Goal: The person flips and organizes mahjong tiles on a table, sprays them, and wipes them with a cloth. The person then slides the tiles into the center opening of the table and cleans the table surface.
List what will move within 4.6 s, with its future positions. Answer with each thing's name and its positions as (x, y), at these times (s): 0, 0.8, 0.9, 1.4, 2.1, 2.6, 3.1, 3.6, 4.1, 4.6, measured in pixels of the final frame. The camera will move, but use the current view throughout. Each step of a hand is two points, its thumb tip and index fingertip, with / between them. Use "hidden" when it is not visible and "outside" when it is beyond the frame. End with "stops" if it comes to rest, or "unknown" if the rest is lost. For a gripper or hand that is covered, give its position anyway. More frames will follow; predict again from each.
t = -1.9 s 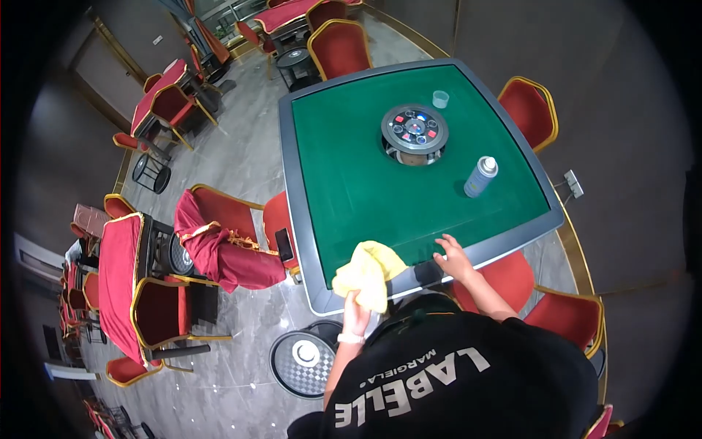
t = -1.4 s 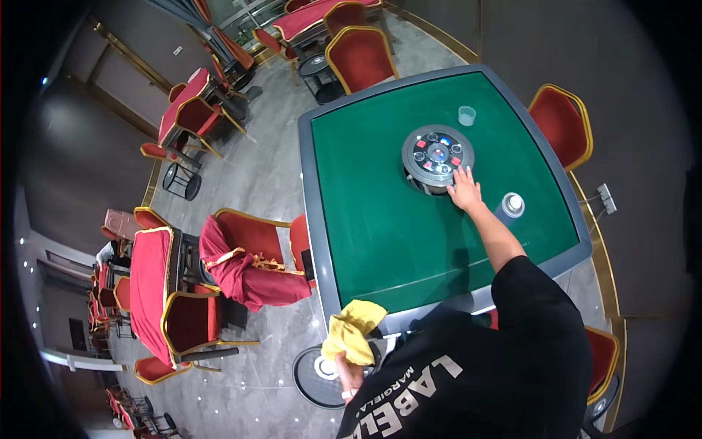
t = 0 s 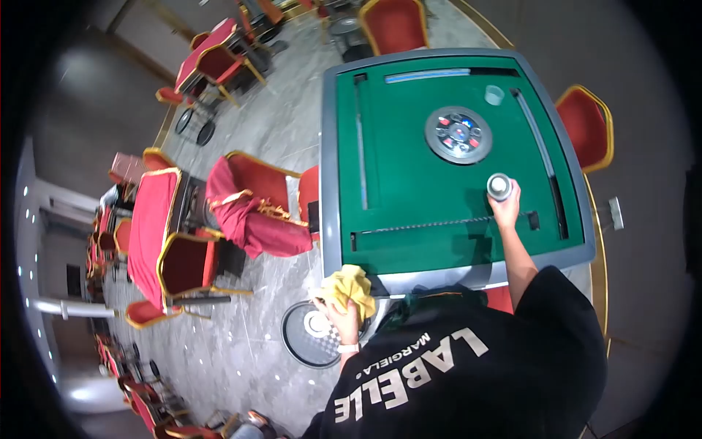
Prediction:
yellow cloth: (350, 290) (349, 313) (350, 310) (361, 301) (365, 302) (367, 299) (367, 297) (353, 295) (366, 310) (355, 336)
spray can: (500, 189) (471, 194) (470, 192) (469, 190) (469, 189) (470, 191) (469, 191) (465, 190) (373, 244) (310, 360)
left hand: (348, 302)/(328, 289) (348, 322)/(328, 317) (351, 317)/(330, 311) (366, 312)/(347, 301) (368, 312)/(352, 303) (370, 308)/(356, 300) (371, 306)/(356, 297) (350, 302)/(338, 295) (366, 306)/(330, 291) (332, 341)/(310, 334)
right hand: (491, 195)/(509, 178) (462, 209)/(456, 187) (463, 209)/(456, 187) (462, 201)/(456, 187) (463, 201)/(456, 186) (462, 203)/(456, 186) (461, 204)/(455, 185) (454, 201)/(450, 180) (369, 274)/(359, 239) (324, 381)/(289, 378)

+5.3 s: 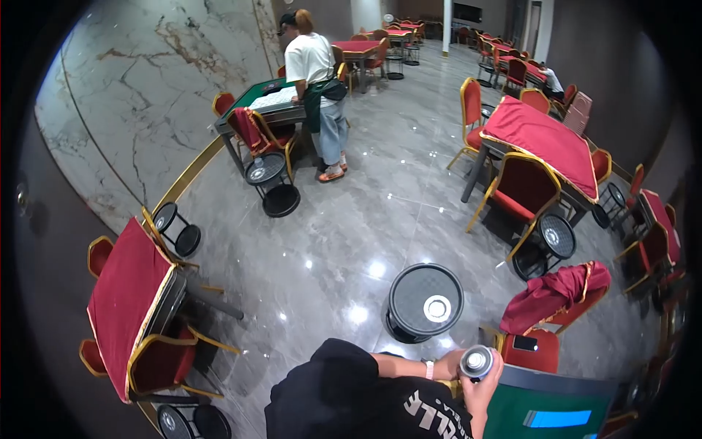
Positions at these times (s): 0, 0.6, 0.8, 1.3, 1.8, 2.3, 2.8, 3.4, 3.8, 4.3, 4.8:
yellow cloth: (452, 386) (451, 397) (447, 406) (451, 414) (469, 427) (463, 430) (462, 431) (453, 425) (460, 429) (466, 429) (470, 416)
spray can: (476, 363) (487, 387) (488, 408) (486, 416) (499, 409) (490, 410) (485, 408) (476, 400) (481, 405) (492, 407) (503, 412)
left hand: (474, 372)/(485, 352) (474, 402)/(494, 382) (466, 413)/(488, 399) (467, 422)/(479, 417) (489, 425)/(493, 416) (481, 423)/(484, 416) (477, 422)/(479, 414) (472, 414)/(472, 399) (476, 418)/(477, 409) (483, 422)/(488, 412) (488, 424)/(499, 407)
right hand: (463, 374)/(493, 351) (474, 392)/(505, 386) (474, 409)/(503, 410) (472, 427)/(491, 431) outside outside unknown

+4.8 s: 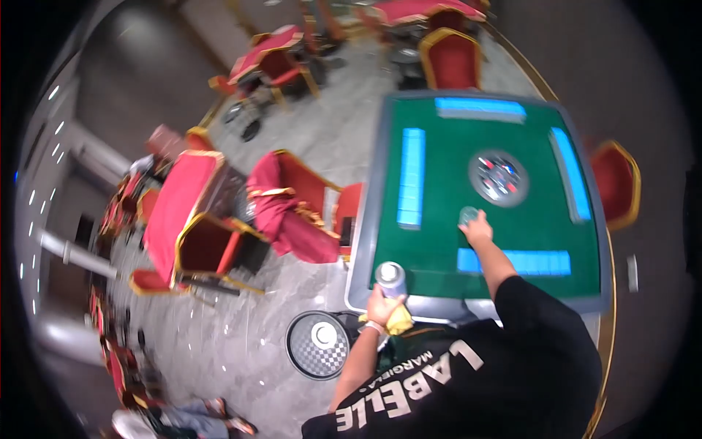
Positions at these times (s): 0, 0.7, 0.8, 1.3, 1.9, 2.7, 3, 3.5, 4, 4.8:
yellow cloth: (397, 320) (397, 331) (400, 328) (407, 326) (407, 313) (403, 312) (402, 312) (403, 312) (411, 318) (405, 435)
spray can: (392, 281) (386, 298) (387, 297) (390, 301) (389, 272) (387, 273) (387, 273) (387, 274) (391, 282) outside
clear plastic cap: (468, 216) (423, 227) (423, 230) (420, 253) (424, 280) (423, 277) (422, 277) (422, 278) (426, 286) (365, 395)
left hand: (405, 297)/(388, 286) (399, 305)/(378, 300) (400, 303)/(379, 297) (406, 309)/(392, 299) (405, 286)/(384, 276) (403, 286)/(382, 275) (401, 287)/(382, 273) (403, 286)/(382, 273) (410, 295)/(387, 285) outside
right hand: (461, 225)/(469, 223) (414, 243)/(427, 234) (415, 244)/(428, 235) (414, 269)/(423, 259) (421, 297)/(427, 283) (422, 294)/(426, 277) (421, 293)/(427, 277) (422, 293)/(427, 277) (424, 301)/(429, 280) (375, 404)/(350, 393)

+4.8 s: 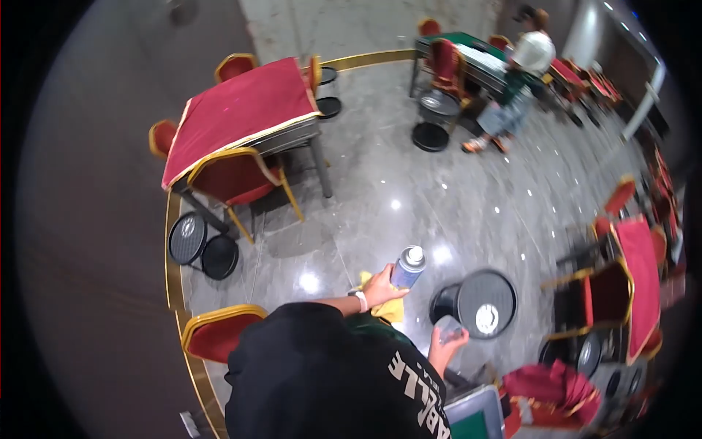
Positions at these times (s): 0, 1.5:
yellow cloth: (386, 306) (309, 160)
spray can: (407, 269) (303, 142)
left hand: (406, 290)/(395, 268) (310, 147)/(298, 152)
right hand: (436, 329)/(464, 326) (329, 129)/(332, 120)

